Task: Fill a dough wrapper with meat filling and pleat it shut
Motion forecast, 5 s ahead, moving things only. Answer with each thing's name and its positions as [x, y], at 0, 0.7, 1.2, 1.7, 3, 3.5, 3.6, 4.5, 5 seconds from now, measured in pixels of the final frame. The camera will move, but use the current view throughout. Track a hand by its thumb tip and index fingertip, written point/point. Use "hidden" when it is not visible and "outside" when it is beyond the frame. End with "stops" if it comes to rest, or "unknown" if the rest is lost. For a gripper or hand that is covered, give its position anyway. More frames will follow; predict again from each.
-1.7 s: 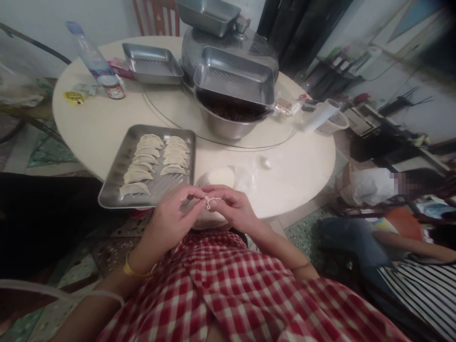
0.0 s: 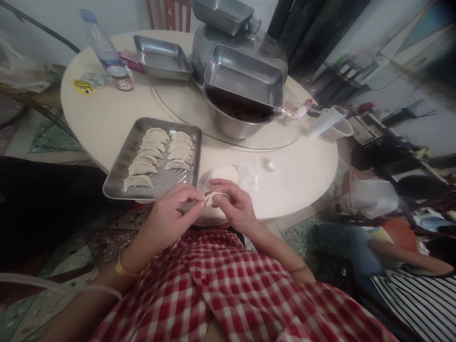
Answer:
white dough dumpling: [210, 199] [208, 203] [209, 199] [208, 196] [205, 196] [204, 195] [203, 196] [199, 191] [209, 186]
left hand: [200, 202]/[202, 205] [200, 200]/[201, 198] [203, 201]/[203, 197] [202, 199]/[202, 192] [199, 197]/[200, 198] [195, 200]/[196, 203] [200, 200]/[198, 188] [207, 191]/[211, 184] [214, 186]/[209, 183]
right hand: [214, 197]/[211, 197] [209, 203]/[205, 204] [208, 195]/[207, 197] [209, 196]/[207, 194] [205, 196]/[203, 196] [208, 192]/[207, 190] [209, 192]/[207, 191] [211, 183]/[201, 164] [225, 188]/[222, 181]

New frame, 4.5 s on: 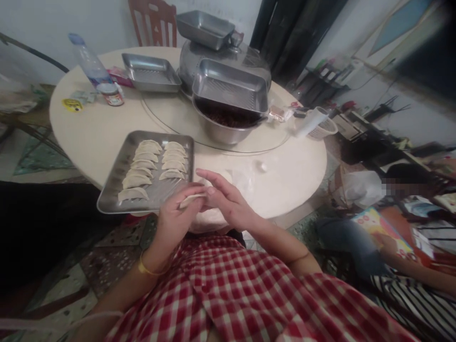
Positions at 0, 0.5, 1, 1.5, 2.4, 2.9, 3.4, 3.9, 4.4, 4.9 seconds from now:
white dough dumpling: [194, 199] [204, 193] [209, 197] [207, 198] [208, 194] [216, 195] [217, 198] [214, 195] [218, 196] [219, 196]
left hand: [202, 198]/[206, 191] [208, 193]/[203, 190] [211, 200]/[206, 196] [210, 199]/[207, 198] [208, 192]/[208, 190] [217, 196]/[214, 193] [220, 198]/[219, 196] [218, 194]/[215, 192] [222, 195]/[218, 193] [223, 194]/[218, 193]
right hand: [205, 190]/[194, 173] [219, 194]/[216, 187] [222, 188]/[221, 191] [217, 195]/[218, 195] [229, 197]/[221, 192] [234, 196]/[229, 195] [230, 193]/[227, 195] [229, 199]/[223, 196] [228, 199]/[228, 194] [231, 199]/[228, 196]

